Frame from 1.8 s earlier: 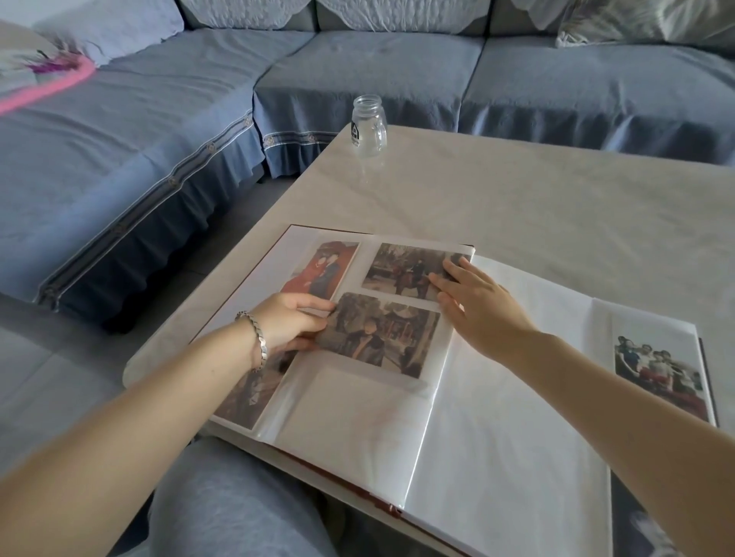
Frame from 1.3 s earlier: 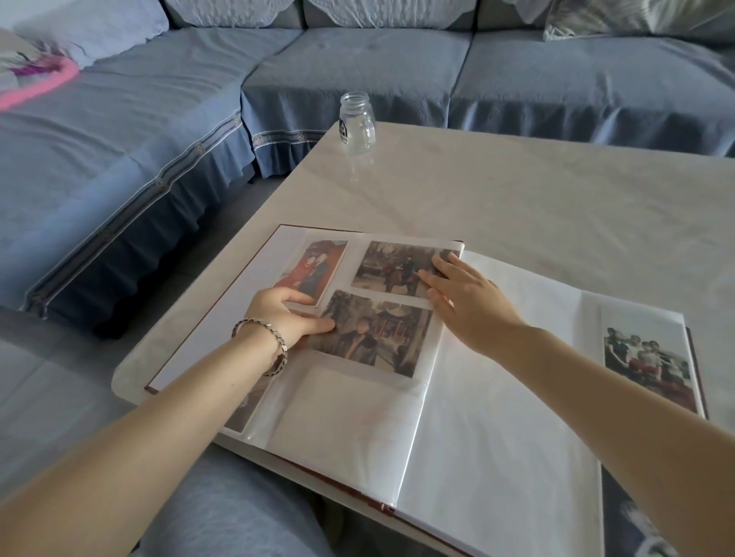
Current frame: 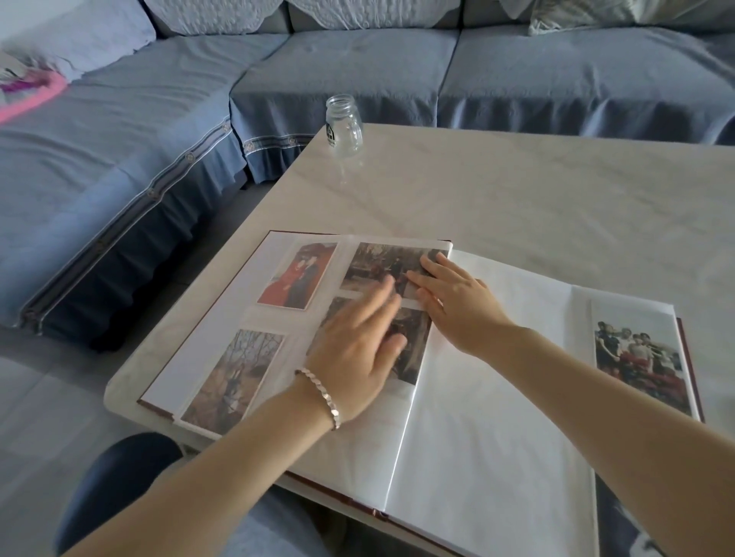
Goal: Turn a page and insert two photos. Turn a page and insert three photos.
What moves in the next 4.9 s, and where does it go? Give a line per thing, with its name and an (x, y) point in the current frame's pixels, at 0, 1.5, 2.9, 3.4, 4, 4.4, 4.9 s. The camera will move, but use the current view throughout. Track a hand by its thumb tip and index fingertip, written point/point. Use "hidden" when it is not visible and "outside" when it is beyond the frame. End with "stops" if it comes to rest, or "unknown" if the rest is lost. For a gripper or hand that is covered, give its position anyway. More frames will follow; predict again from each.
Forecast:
photo of a group in an office: hidden outside (447, 382) (300, 340) (213, 355) (222, 382) (261, 396)
left hand: (403, 331)/(397, 291) (579, 393)/(575, 398) (454, 340)/(437, 317) (269, 336)/(267, 333) (182, 360)/(148, 319) (191, 381)/(174, 335) (209, 352)/(216, 339)
right hand: (418, 283)/(405, 263) outside (500, 350)/(490, 361) (410, 320)/(397, 293) (393, 321)/(385, 300) stops

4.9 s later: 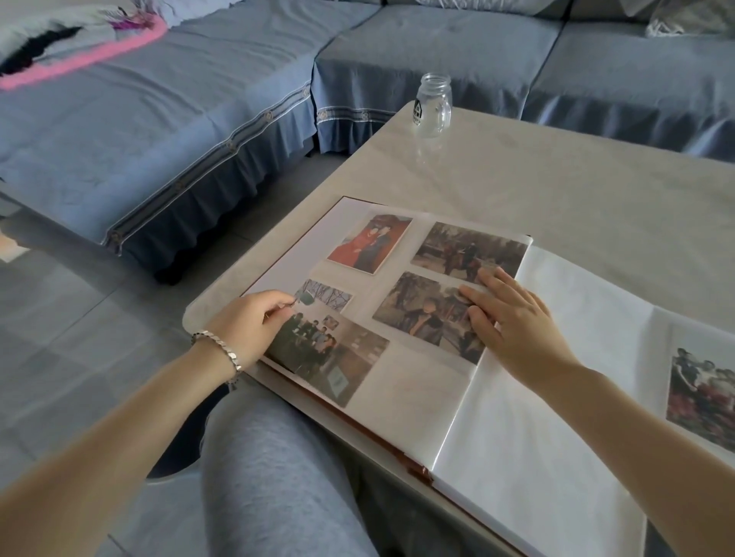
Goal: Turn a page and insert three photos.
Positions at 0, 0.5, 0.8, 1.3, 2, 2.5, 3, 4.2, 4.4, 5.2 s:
photo of a group in an office: (325, 349) (371, 381) (373, 381) (389, 390) (389, 387) (394, 382) (415, 389) stops
photo of bare trees: outside outside outside outside outside outside outside outside outside (726, 438)
left hand: (287, 297)/(292, 287) (328, 343)/(331, 344) (336, 339)/(334, 338) (356, 355)/(346, 345) (343, 346)/(335, 345) (339, 323)/(332, 332) (424, 372)/(434, 341) (655, 417)/(652, 417) (657, 424)/(669, 432) (699, 403)/(725, 408)
right hand: (471, 303)/(458, 280) (472, 304)/(459, 286) (472, 305)/(459, 285) (477, 305)/(459, 284) (474, 306)/(459, 284) (475, 305)/(459, 281) (474, 303)/(459, 287) outside outside outside

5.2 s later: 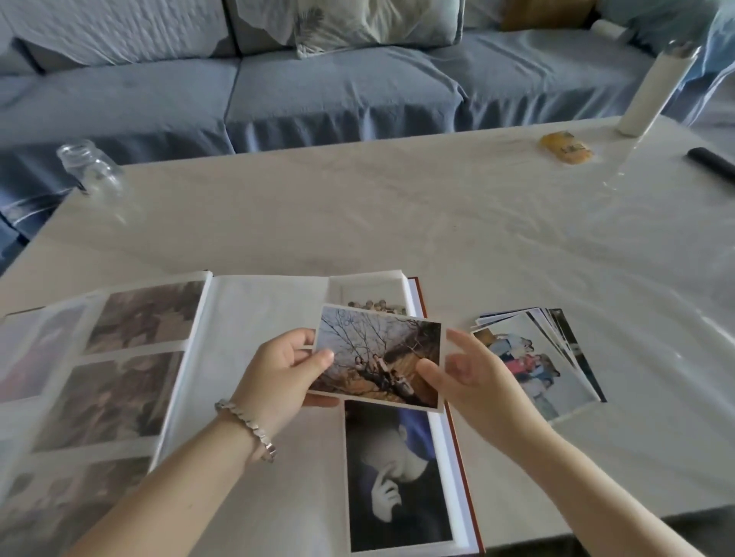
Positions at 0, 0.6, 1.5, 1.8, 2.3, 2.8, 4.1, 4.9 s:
photo of bare trees: (377, 357) (388, 291) (307, 312) (303, 314) (272, 316) stops
left hand: (331, 350)/(343, 344) (306, 386)/(289, 358) (304, 384)/(289, 358) (304, 384)/(289, 362) (304, 385)/(287, 364) (303, 385)/(286, 362) (303, 386)/(286, 364) (304, 380)/(292, 326)
right hand: (409, 362)/(417, 337) (413, 292)/(437, 319) (335, 313)/(348, 326) (345, 303)/(346, 312) (324, 309)/(320, 321) (312, 304)/(323, 310) (333, 301)/(331, 284) (483, 357)/(500, 334)

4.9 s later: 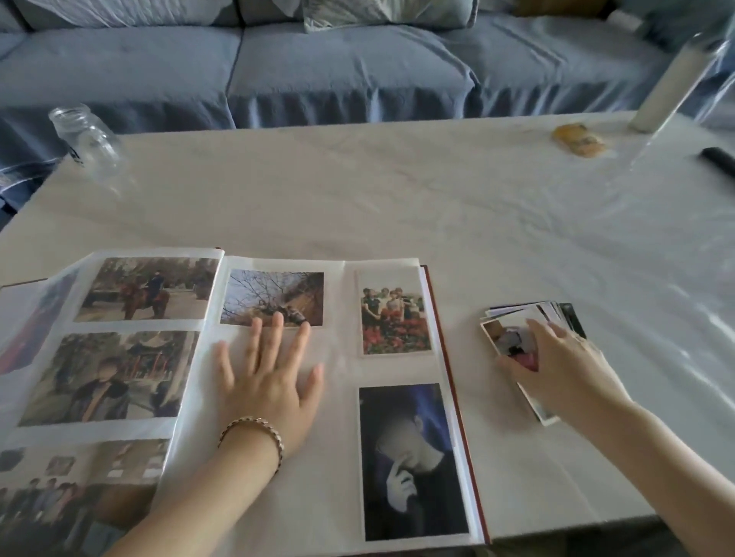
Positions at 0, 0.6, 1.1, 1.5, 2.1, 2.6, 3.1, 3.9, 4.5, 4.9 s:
group photo with a red dress: (531, 356) (541, 361) (533, 352) (457, 356) (383, 377) (367, 387) (322, 381) (306, 379) (277, 380) (281, 378)
left hand: (316, 367)/(303, 310) (321, 367)/(308, 311) (324, 363)/(308, 312) (389, 341)/(400, 356) (293, 372)/(282, 343) (287, 405)/(239, 385) (288, 404)/(249, 372) (206, 325)/(232, 298) (206, 329)/(233, 302) (210, 324)/(235, 305)
right hand: (497, 351)/(514, 328) (519, 355)/(512, 361) (532, 362)/(531, 377) (441, 387)/(427, 372) (414, 371)/(411, 373) (400, 374)/(402, 386) (356, 369)/(357, 372) (355, 361)/(359, 364) (325, 357)/(342, 357) (328, 370)/(344, 348)

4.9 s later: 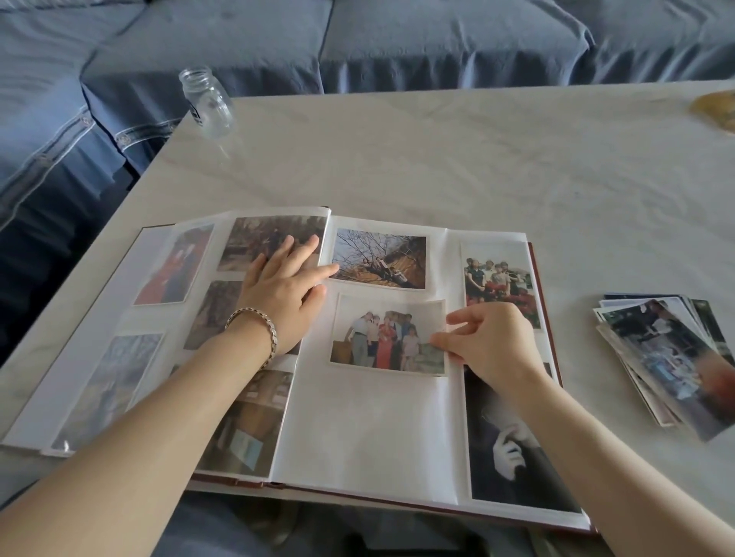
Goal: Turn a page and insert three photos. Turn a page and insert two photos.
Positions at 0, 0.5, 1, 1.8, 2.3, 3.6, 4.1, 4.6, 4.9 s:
photo of children with an orange light leak: (673, 366) (673, 366) (673, 366) (673, 366) (673, 366) (487, 375) (525, 401) (506, 455) (490, 452)
left hand: (320, 277)/(339, 262) (318, 281)/(339, 263) (317, 277)/(337, 259) (320, 278)/(339, 263) (344, 291)/(335, 254) (390, 341)/(399, 324) (368, 352)/(369, 311) (350, 347)/(353, 329) (354, 346)/(358, 320)
right hand: (428, 334)/(443, 315) (440, 327)/(440, 327) (436, 327)/(434, 330) (360, 358)/(368, 300) (588, 337)/(609, 301) (506, 366)/(519, 378) (533, 403)/(547, 419) (510, 438)/(546, 466) (491, 432)/(521, 453)

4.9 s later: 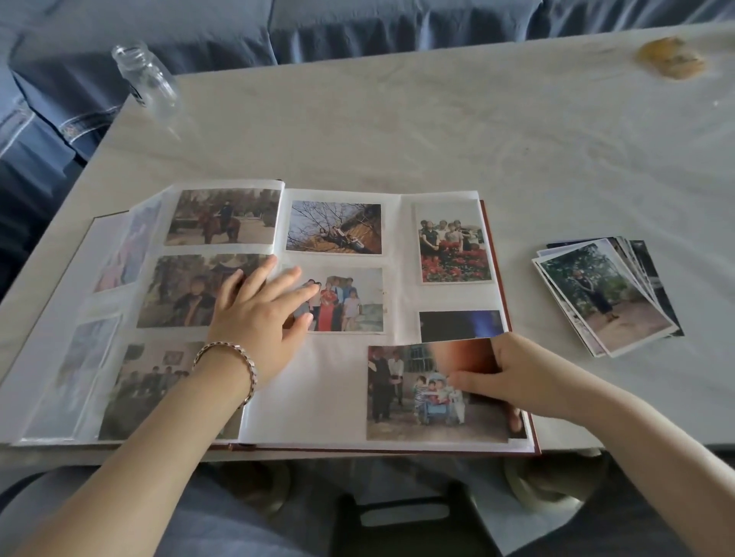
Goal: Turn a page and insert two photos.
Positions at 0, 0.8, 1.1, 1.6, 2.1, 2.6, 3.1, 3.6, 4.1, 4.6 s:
photo of children with an orange light leak: (436, 390) (361, 391) (321, 389) (316, 385) (302, 387) (329, 380) stops
album page flap with photos: (459, 301) (459, 301) (459, 301) (459, 301) (459, 301) (459, 301) (431, 291) (370, 295) (356, 301) (339, 294)
photo of a person among green trees: (605, 296) (605, 296) (605, 296) (605, 296) (605, 296) (605, 296) (605, 296) (605, 296) (605, 296) (595, 277)
left hand: (310, 309)/(317, 287) (292, 300)/(320, 278) (291, 298)/(321, 272) (290, 298)/(321, 272) (290, 299)/(320, 274) (295, 300)/(322, 272) (464, 253)/(436, 258) (362, 272)/(351, 286) (399, 311)/(424, 286) (400, 295)/(425, 264)
right hand: (443, 376)/(471, 391) (421, 372)/(421, 381) (384, 368)/(384, 382) (381, 358)/(391, 367) (382, 368)/(388, 372) (491, 298)/(511, 271) (457, 281)/(444, 267) (483, 302)/(472, 279) (550, 308)/(575, 270) (593, 296)/(596, 314)

